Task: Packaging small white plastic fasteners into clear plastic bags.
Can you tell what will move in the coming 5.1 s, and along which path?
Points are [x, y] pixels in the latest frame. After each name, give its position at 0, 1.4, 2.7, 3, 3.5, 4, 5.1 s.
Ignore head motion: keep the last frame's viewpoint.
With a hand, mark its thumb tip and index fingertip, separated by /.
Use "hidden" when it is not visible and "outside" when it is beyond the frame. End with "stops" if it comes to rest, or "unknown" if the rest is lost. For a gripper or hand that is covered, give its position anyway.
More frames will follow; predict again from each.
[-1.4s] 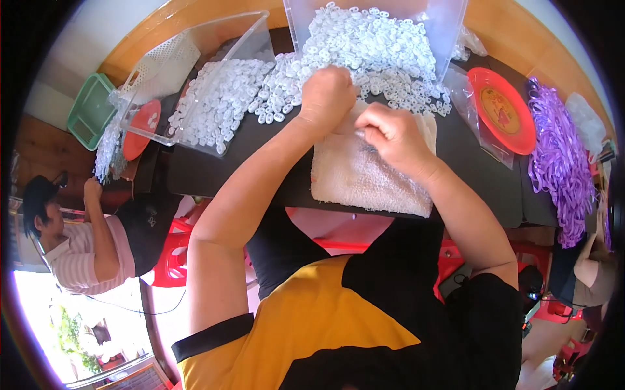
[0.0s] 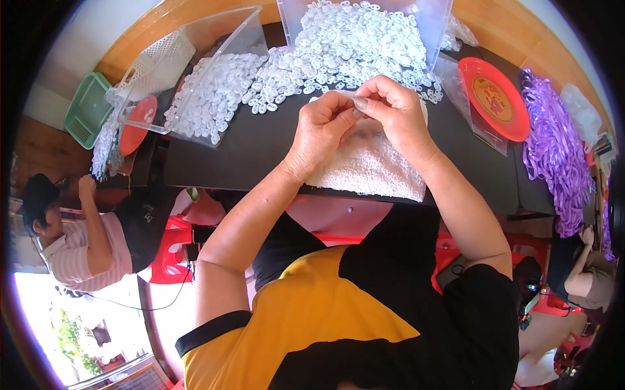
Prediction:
left hand: [360, 113]/[359, 109] [349, 105]/[349, 108] [350, 117]/[346, 118] [349, 116]/[348, 116] [346, 107]/[345, 113] [348, 108]/[346, 113] [350, 115]/[349, 115]
right hand: [360, 102]/[361, 100] [361, 105]/[359, 101] [367, 107]/[362, 104] [367, 110]/[361, 106] [362, 109]/[356, 106] [365, 108]/[358, 103] [364, 114]/[360, 112]

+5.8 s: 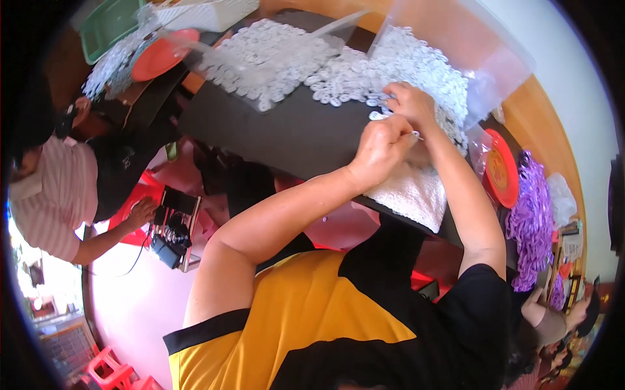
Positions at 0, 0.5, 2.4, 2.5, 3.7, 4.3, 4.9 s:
small white plastic fastener: [415, 135] hidden [392, 112] [392, 112] [395, 123] [407, 131] [404, 129]
left hand: [412, 138]/[407, 134] [420, 145]/[423, 137] [393, 115]/[390, 119] [393, 116]/[390, 119] [396, 122]/[394, 126] [406, 133]/[404, 136] [405, 133]/[402, 137]
right hand: [388, 100]/[387, 94] [357, 100]/[355, 90] [429, 141]/[424, 136] [433, 138]/[429, 134] [415, 144]/[414, 139] [420, 136]/[419, 133] [415, 134]/[412, 132]

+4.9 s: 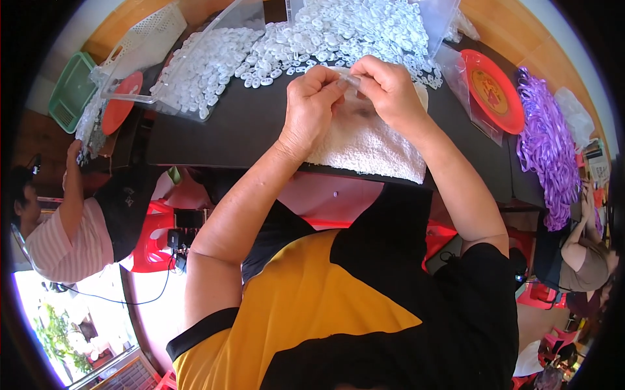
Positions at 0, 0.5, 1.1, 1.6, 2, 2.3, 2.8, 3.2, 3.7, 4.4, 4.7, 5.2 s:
small white plastic fastener: [344, 78] [321, 68] [331, 72] [338, 73] [354, 60] [360, 62] [360, 63] [360, 65] [363, 66] [367, 66] [377, 78] [368, 81]
small white plastic fastener: hidden hidden hidden [368, 70] [379, 59] [381, 57] [376, 60] [373, 62] [373, 63] [375, 65] [380, 72] [369, 77]
left hand: [345, 82]/[345, 87] [323, 69]/[324, 77] [331, 74]/[333, 79] [340, 76]/[339, 80] [353, 61]/[352, 68] [360, 63]/[360, 70] [359, 66]/[358, 73] [360, 67]/[358, 74] [362, 68]/[363, 73] [364, 68]/[362, 72] [385, 89]/[382, 65] [382, 89]/[373, 75]
right hand: [359, 79]/[355, 78] [353, 83]/[346, 64] [363, 95]/[365, 91] [372, 68]/[369, 65] [384, 58]/[377, 56] [387, 56]/[381, 52] [381, 59]/[377, 56] [377, 62]/[373, 58] [378, 61]/[374, 62] [379, 58]/[376, 67] [387, 66]/[385, 80] [376, 71]/[375, 87]

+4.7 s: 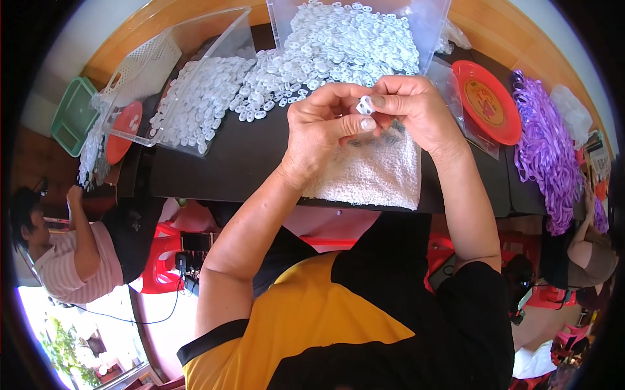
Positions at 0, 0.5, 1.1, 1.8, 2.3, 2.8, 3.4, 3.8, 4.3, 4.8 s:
small white plastic fastener: [364, 107] [355, 112] [352, 112] [305, 89] hidden hidden hidden hidden hidden hidden
small white plastic fastener: [366, 102] [356, 110] [352, 110] [305, 89] hidden hidden hidden hidden hidden hidden
left hand: [373, 119]/[369, 93] [369, 120]/[359, 106] [366, 119]/[352, 108] [309, 91]/[297, 79] [262, 145]/[256, 124] outside [400, 131]/[410, 122] [383, 98]/[381, 78] [362, 80]/[353, 78] [334, 109]/[331, 106]
right hand: [373, 95]/[373, 108] [362, 102]/[363, 117] [362, 103]/[361, 120] [362, 99]/[358, 110] [368, 88]/[366, 97] [377, 80]/[374, 87] [422, 54]/[413, 59] [415, 55]/[408, 64] [405, 58]/[401, 67] [384, 68]/[383, 75]

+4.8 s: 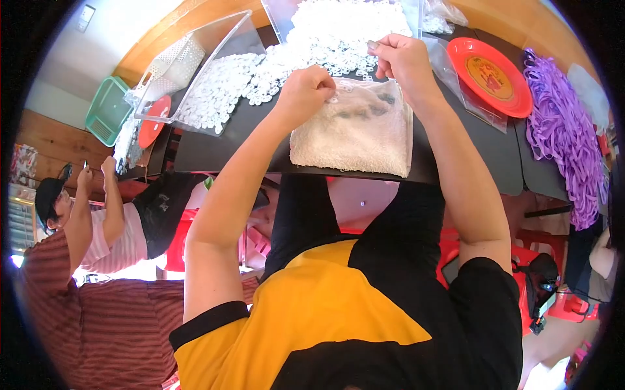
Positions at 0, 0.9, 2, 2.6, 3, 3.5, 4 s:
small white plastic fastener: [332, 98] [346, 69] [338, 73] [331, 66] [329, 66] [329, 68] [345, 77]
left hand: [332, 90]/[330, 88] [340, 67]/[342, 75] [329, 70]/[337, 77] [327, 66]/[328, 67] [328, 67]/[326, 68] [328, 66]/[325, 68] [342, 75]/[341, 77]
right hand: [370, 46]/[370, 53] [354, 66]/[350, 63] [343, 73]/[338, 67] [352, 110]/[349, 109] [358, 106]/[356, 104] [349, 102]/[344, 99] [355, 78]/[354, 74]

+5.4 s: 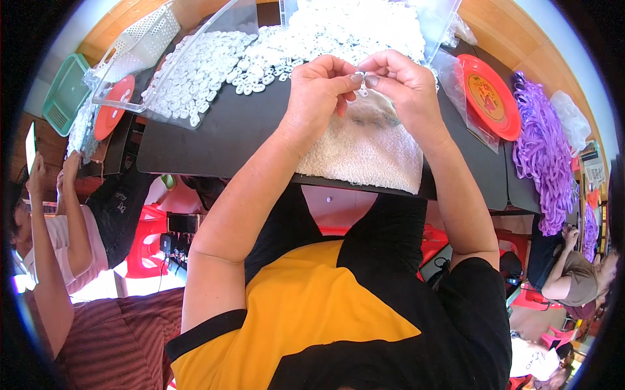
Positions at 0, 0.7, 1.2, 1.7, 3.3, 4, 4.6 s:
small white plastic fastener: [360, 75] [362, 74] [361, 79] [351, 72] [331, 59] [357, 71] [356, 70]
small white plastic fastener: [362, 93] [362, 93] [362, 93] [362, 93] hidden [372, 68] [369, 66]
left hand: [360, 76]/[357, 76] [357, 76]/[357, 77] [359, 81]/[359, 85] [351, 73]/[350, 76] [331, 59]/[331, 64] [357, 72]/[356, 76] [355, 72]/[353, 78]
right hand: [371, 79]/[364, 68] [377, 78]/[370, 65] [371, 81]/[364, 68] [376, 69]/[373, 62] [351, 100]/[352, 96] [380, 63]/[368, 65] [375, 61]/[365, 63]

